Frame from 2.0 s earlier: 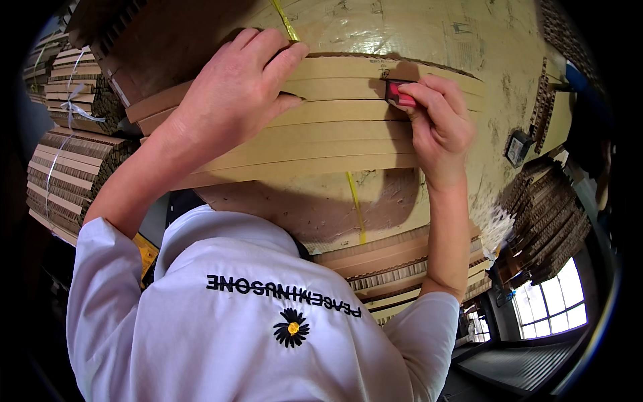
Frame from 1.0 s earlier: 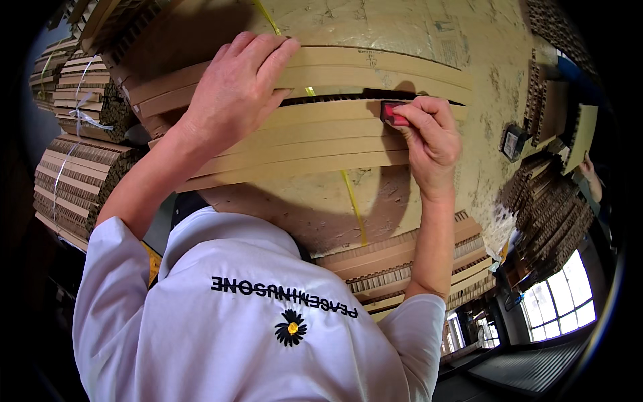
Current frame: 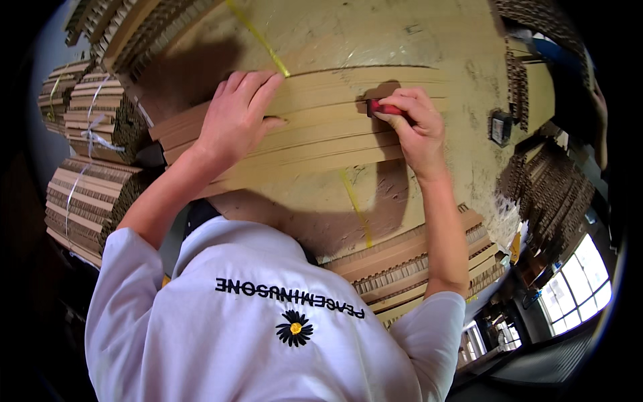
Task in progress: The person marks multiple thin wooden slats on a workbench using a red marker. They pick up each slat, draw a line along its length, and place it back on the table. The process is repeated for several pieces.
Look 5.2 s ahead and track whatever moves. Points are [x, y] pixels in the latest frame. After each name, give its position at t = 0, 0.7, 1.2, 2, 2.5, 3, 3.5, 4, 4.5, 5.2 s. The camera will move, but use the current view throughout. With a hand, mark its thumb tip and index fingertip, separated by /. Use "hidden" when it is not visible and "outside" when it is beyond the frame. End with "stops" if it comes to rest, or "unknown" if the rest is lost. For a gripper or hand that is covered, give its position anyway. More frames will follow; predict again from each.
red and black hand stamp: [383, 108] [378, 125] [377, 126] [374, 126] [372, 125] [373, 128] [372, 130] [396, 134] [380, 141] [380, 142]
bunch of four cardboard strips: [299, 103] [296, 99] [292, 94] [291, 89] outside hidden hidden hidden hidden hidden
bunch of three cardboard strips: [309, 150] [309, 150] [309, 150] [309, 150] [309, 150] [309, 150] [300, 147] [321, 143] [314, 148] [309, 150]
right hand: [385, 113]/[389, 105] [376, 131]/[381, 121] [375, 132]/[380, 123] [380, 133]/[378, 129] [374, 127]/[376, 125] [375, 132]/[377, 127] [374, 133]/[375, 127] [392, 138]/[398, 131] [381, 147]/[384, 139] [380, 149]/[384, 140]

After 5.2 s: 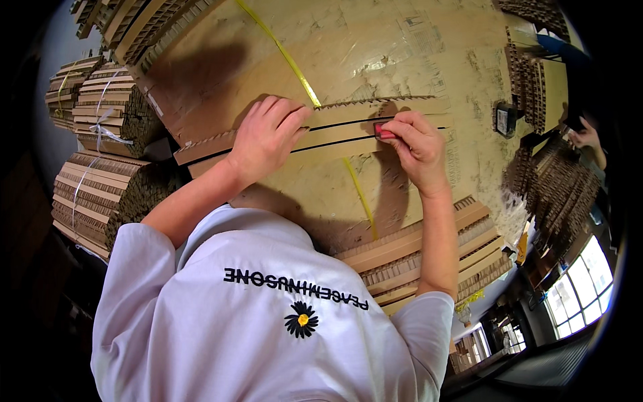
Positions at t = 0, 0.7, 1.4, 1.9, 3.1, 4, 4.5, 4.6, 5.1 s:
red and black hand stamp: [384, 130] [384, 130] [389, 143] [387, 144] [372, 138] [361, 133] [361, 133] [361, 133] [511, 142]
left hand: [299, 131]/[307, 114] [301, 148]/[315, 124] [302, 143]/[316, 121] [308, 165]/[318, 140] [308, 160]/[321, 142] [312, 158]/[323, 141] [312, 158]/[322, 143] [313, 160]/[324, 140] [310, 161]/[327, 129]
right hand: [383, 136]/[387, 127] [383, 135]/[387, 126] [388, 150]/[391, 142] [387, 150]/[390, 142] [370, 146]/[374, 135] [362, 139]/[361, 130] [363, 138]/[361, 129] [364, 137]/[362, 131] [519, 157]/[520, 149]

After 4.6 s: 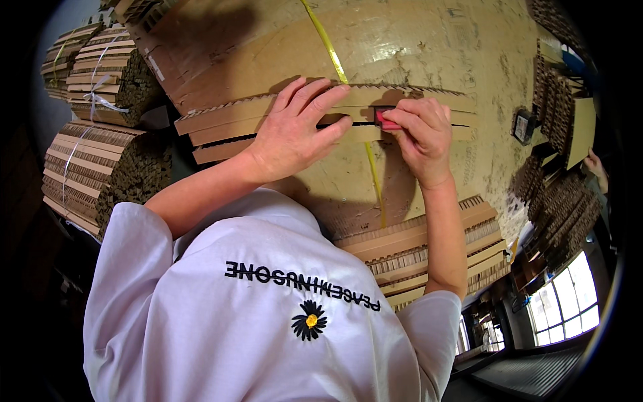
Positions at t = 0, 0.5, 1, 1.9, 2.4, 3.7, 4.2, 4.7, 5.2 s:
red and black hand stamp: [386, 119] [534, 154] [466, 256] [386, 327] [391, 231] [399, 169] [408, 39] [412, 50] [370, 39]
bunch of three cardboard strips: [328, 115] [336, 110] [216, 8] outside outside outside outside hidden hidden
stack of honeycomb cardboard strips: [404, 247] [404, 247] [404, 247] [404, 247] [400, 185] [353, 124] stops
honeycomb cardboard strip: hidden hidden hidden hidden hidden [338, 13] [339, 31] [326, 33] [314, 41]
left hand: [329, 140]/[346, 121] [325, 141]/[350, 109] [237, 44]/outside [364, 230]/[380, 195] [366, 178]/[374, 130] outside [302, 49]/[300, 29] [275, 51]/[287, 24] [263, 53]/[276, 30]
right hand: [387, 123]/[388, 116] [540, 171]/[542, 162] [456, 258]/[467, 267] [386, 329]/[390, 327] [394, 236]/[396, 229] [400, 168]/[401, 164] [411, 42]/[416, 42] [402, 55]/[410, 45] [370, 48]/[372, 33]

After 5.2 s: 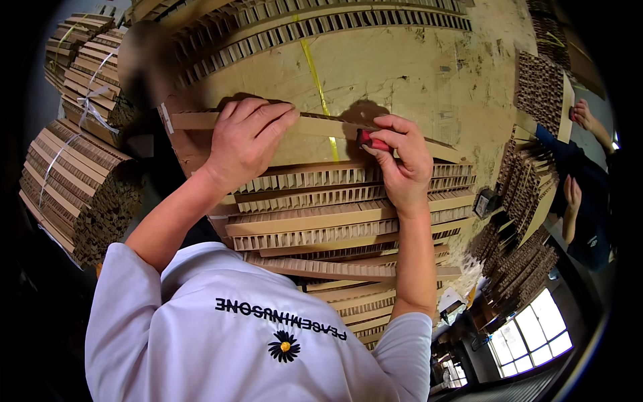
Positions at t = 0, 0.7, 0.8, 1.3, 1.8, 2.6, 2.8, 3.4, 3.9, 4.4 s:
red and black hand stamp: [372, 140] [369, 138] [369, 138] [367, 138] [365, 137] [417, 181] [413, 177] [386, 151] [382, 148] [381, 148]
honeycomb cardboard strip: [332, 175] [332, 175] [332, 175] [332, 175] [332, 175] [352, 174] [347, 154] [331, 140] stops
left hand: [274, 129]/[293, 113] [276, 130]/[295, 114] [277, 130]/[296, 114] [277, 129]/[295, 114] [275, 135]/[295, 114] [309, 191]/[312, 176] [300, 162]/[306, 152] [286, 147]/[299, 137] [288, 148]/[299, 134] [297, 208]/[301, 194]
right hand: [369, 146]/[375, 136] [366, 143]/[373, 134] [366, 143]/[373, 133] [364, 143]/[372, 134] [363, 144]/[369, 136] [410, 187]/[422, 179] [405, 182]/[417, 172] [382, 156]/[389, 146] [378, 153]/[386, 145] [378, 152]/[385, 144]

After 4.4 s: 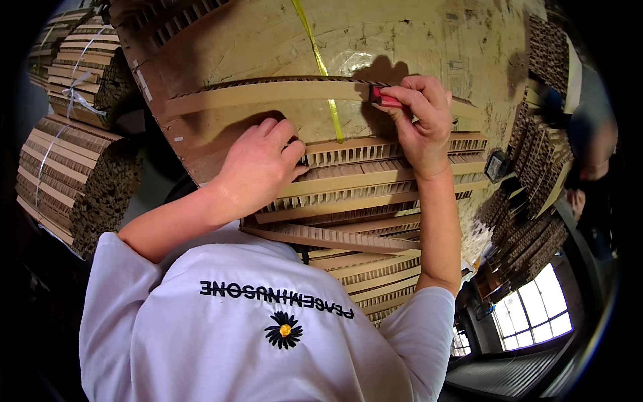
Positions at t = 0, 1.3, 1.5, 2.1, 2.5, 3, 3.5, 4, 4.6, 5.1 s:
red and black hand stamp: [383, 96] [378, 127] [377, 125] [373, 123] [373, 120] [441, 164] [440, 136] [441, 130] [414, 97] [397, 85]
honeycomb cardboard strip: [321, 90] [359, 10] hidden hidden hidden hidden hidden hidden hidden hidden
honeycomb cardboard strip: [337, 153] [332, 126] [332, 126] [336, 124] [341, 118] outside hidden hidden hidden hidden
honeycomb cardboard strip: hidden hidden hidden [352, 170] [352, 170] [352, 170] [352, 173] [363, 29] [363, 29] [363, 16]
honeycomb cardboard strip: hidden hidden hidden hidden hidden hidden [348, 175] [355, 105] [346, 81] [340, 83]
left hand: [292, 168]/[295, 151] [259, 17]/outside unknown
right hand: [380, 101]/[386, 92] [376, 135]/[383, 123] [372, 134]/[379, 124] [372, 128]/[377, 123] [369, 124]/[375, 120] [434, 166]/[446, 162] [431, 139]/[444, 134] [434, 131]/[446, 126] [409, 101]/[416, 92] [396, 91]/[403, 82]

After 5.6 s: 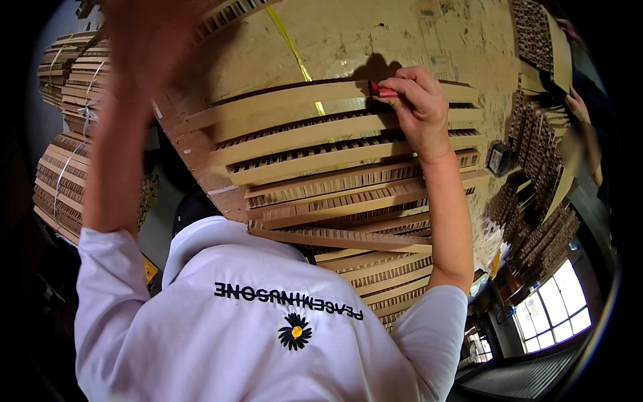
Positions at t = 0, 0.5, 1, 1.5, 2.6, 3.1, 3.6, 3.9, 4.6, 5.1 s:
red and black hand stamp: [382, 89] [378, 87] [414, 109] [386, 119] [384, 120] [411, 129] [387, 145] stops
honeycomb cardboard strip: [327, 92] [325, 91] [329, 89] [329, 89] [327, 94] [338, 81] hidden hidden hidden hidden
honeycomb cardboard strip: [340, 128] [336, 127] [344, 121] [337, 123] [336, 126] [342, 96] hidden hidden hidden hidden
right hand: [378, 90]/[381, 82] [378, 88]/[381, 80] [408, 112]/[414, 104] [386, 124]/[391, 116] [387, 122]/[388, 115] [403, 134]/[409, 125] [388, 150]/[390, 142] stops

